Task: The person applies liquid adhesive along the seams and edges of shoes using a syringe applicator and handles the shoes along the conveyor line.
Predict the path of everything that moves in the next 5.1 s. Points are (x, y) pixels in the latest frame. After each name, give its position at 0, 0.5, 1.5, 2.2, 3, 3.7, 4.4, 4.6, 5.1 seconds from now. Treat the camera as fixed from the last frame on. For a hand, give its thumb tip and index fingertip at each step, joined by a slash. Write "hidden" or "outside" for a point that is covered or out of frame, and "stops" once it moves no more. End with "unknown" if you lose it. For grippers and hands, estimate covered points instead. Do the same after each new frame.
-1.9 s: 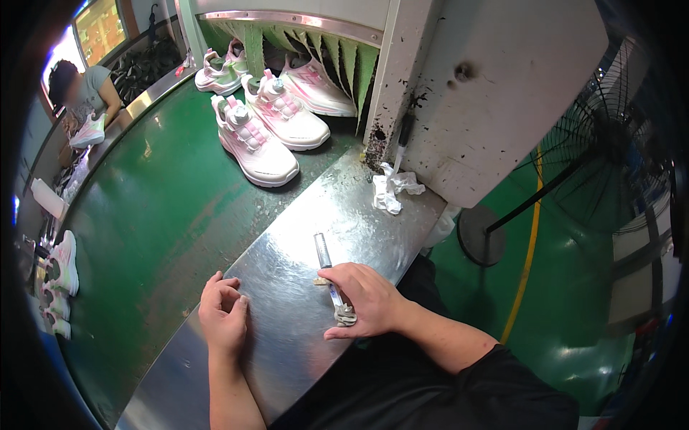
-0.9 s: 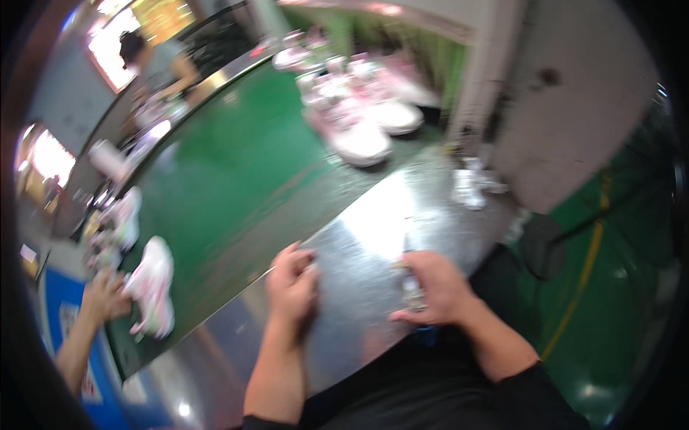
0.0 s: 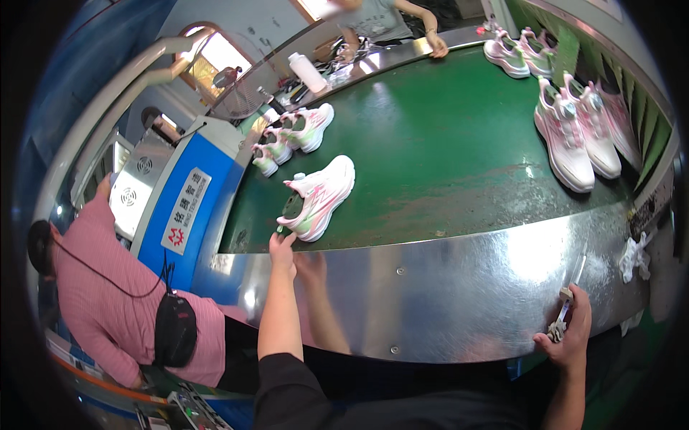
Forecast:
clear glue syringe with padded plunger: (566, 300) (561, 295) (584, 310) (604, 322) (546, 365) (529, 366) (537, 362) (542, 358) (533, 352)
pink and white sneaker: (319, 199) (327, 194) (416, 285) (470, 283) (445, 326) (436, 327) (445, 317) (452, 310) (448, 305)
left hand: (294, 233)/(284, 227) (336, 208)/(314, 190) (388, 236)/(389, 238) (444, 232)/(447, 198) (438, 329)/(447, 263) (444, 344)/(452, 275) (430, 324)/(440, 254) (426, 312)/(437, 246) (410, 275)/(436, 240)
right hand: (531, 338)/(572, 287) (531, 332)/(571, 280) (575, 351)/(591, 290) (603, 368)/(616, 300) unknown

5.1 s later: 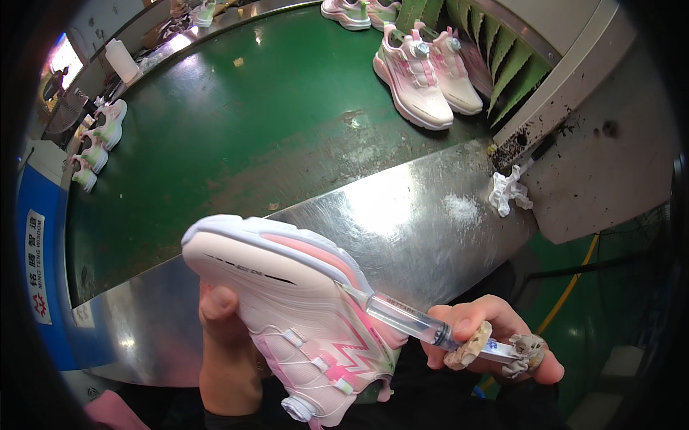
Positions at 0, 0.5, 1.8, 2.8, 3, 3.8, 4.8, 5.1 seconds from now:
clear glue syringe with padded plunger: (447, 336) (444, 331) (455, 362) (441, 351) (434, 351) (423, 352) (501, 404) (521, 397)
pink and white sneaker: (301, 314) (315, 293) (303, 294) (288, 299) (265, 299) (310, 319) (410, 320) (440, 314)
left hand: (238, 280)/(267, 219) (218, 247)/(250, 222) (216, 205)/(252, 195) (226, 334)/(210, 290) (198, 313)/(190, 284) (257, 396)/(260, 357) (405, 386)/(419, 331) (437, 361)/(441, 316)
right hand: (563, 367)/(467, 319) (549, 370)/(451, 323) (531, 396)/(463, 361) (496, 407)/(437, 351) (479, 415)/(430, 350) (461, 422)/(420, 349) outside/(507, 404) outside/(526, 398)

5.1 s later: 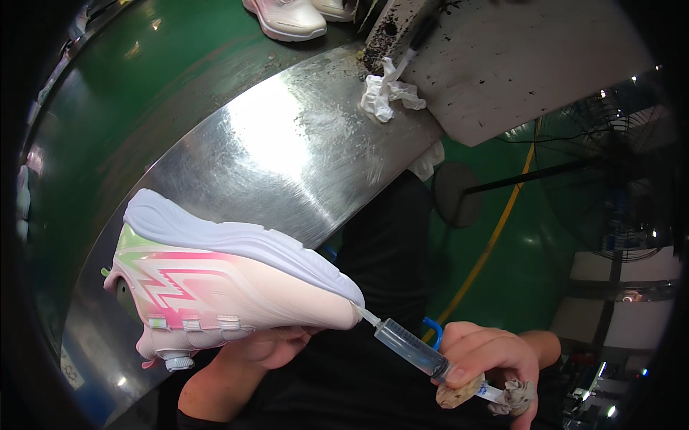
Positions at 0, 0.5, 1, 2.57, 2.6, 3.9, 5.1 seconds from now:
clear glue syringe with padded plunger: (441, 369) (424, 368) (387, 357) (299, 170) (301, 172) (310, 167) (306, 163)
pink and white sneaker: (226, 279) (232, 269) (225, 236) (165, 247) (160, 246) (232, 27) (232, 27)
left hand: (306, 329)/(306, 266) (310, 302)/(311, 232) (297, 285)/(317, 246) (172, 346)/(196, 318) (169, 330)/(190, 297) (229, 202)/(230, 193) (226, 206)/(223, 199)
right hand: outside/(444, 377) outside/(433, 389) (380, 416)/(374, 371) (268, 227)/(290, 149) (273, 228)/(294, 149) (290, 229)/(310, 155) (284, 227)/(302, 154)

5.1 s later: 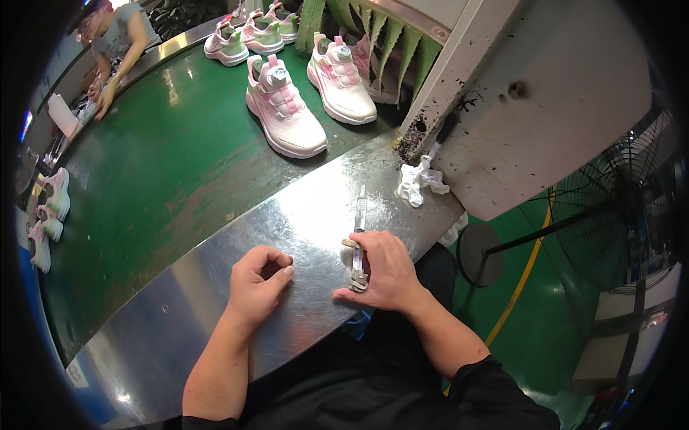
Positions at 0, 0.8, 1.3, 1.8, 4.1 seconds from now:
left hand: (289, 271)/(286, 265) (275, 266)/(273, 260) (273, 264)/(273, 257) (305, 262)/(305, 257) unknown

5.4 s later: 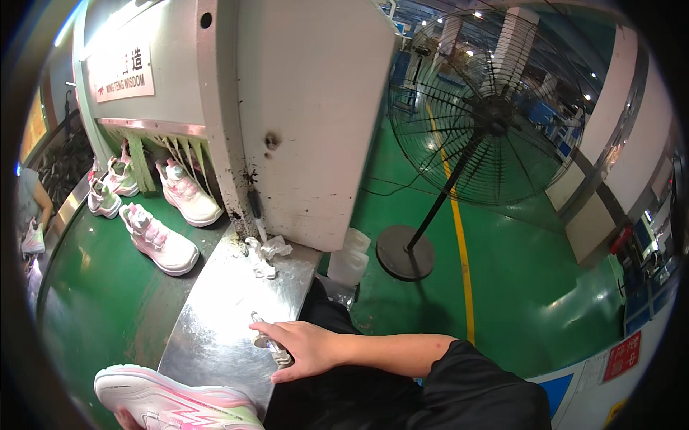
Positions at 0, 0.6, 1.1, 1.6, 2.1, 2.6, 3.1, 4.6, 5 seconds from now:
clear glue syringe with padded plunger: (269, 339) (235, 371) (197, 428) outside outside outside outside (227, 404) (243, 412)
pink and white sneaker: (178, 403) (132, 429) outside outside outside outside outside (148, 415) (170, 418)
left hand: (113, 408)/(106, 384) outside/(139, 394) outside/(144, 413) outside/(150, 418) outside/(150, 410) outside/(147, 415) outside/(147, 414) (134, 419)/(144, 387) (142, 426)/(144, 403)
right hand: (276, 378)/(252, 322) (341, 371)/(223, 363) (231, 412)/(177, 422) (213, 429)/(171, 426) outside/(168, 421) outside outside (285, 403)/(224, 397) (303, 408)/(241, 406)

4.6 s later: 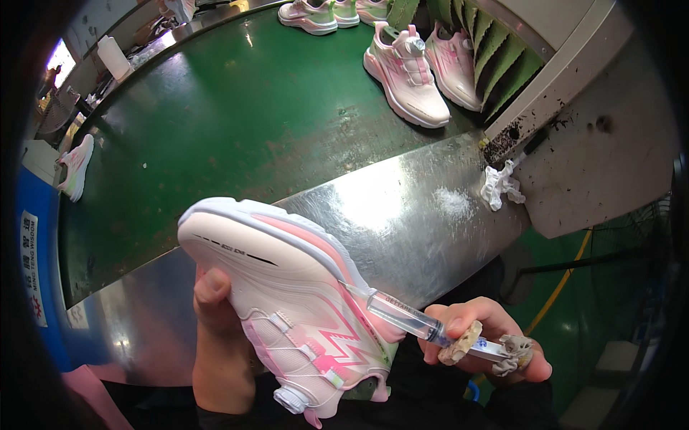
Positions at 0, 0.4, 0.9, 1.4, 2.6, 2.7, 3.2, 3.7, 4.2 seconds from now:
clear glue syringe with padded plunger: (441, 334) (430, 346) (444, 364) (446, 362) (418, 351) (413, 352) (417, 357) (414, 358) (461, 398)
pink and white sneaker: (299, 306) (291, 303) (287, 301) (287, 304) (238, 318) (226, 319) (265, 339) (273, 326) (320, 320)
left hand: (209, 264)/(264, 219) (198, 264)/(229, 233) (185, 235)/(220, 212) (192, 220)/(222, 213) (190, 350)/(180, 313) (168, 346)/(163, 318) (234, 401)/(240, 371) (282, 388)/(276, 373) (354, 391)/(374, 365)
right hand: (553, 367)/(455, 325) (540, 377)/(438, 339) (537, 389)/(452, 363) (532, 388)/(455, 362) (474, 411)/(416, 350) (466, 414)/(410, 351) (463, 421)/(412, 356) outside/(409, 360) outside/(464, 400)

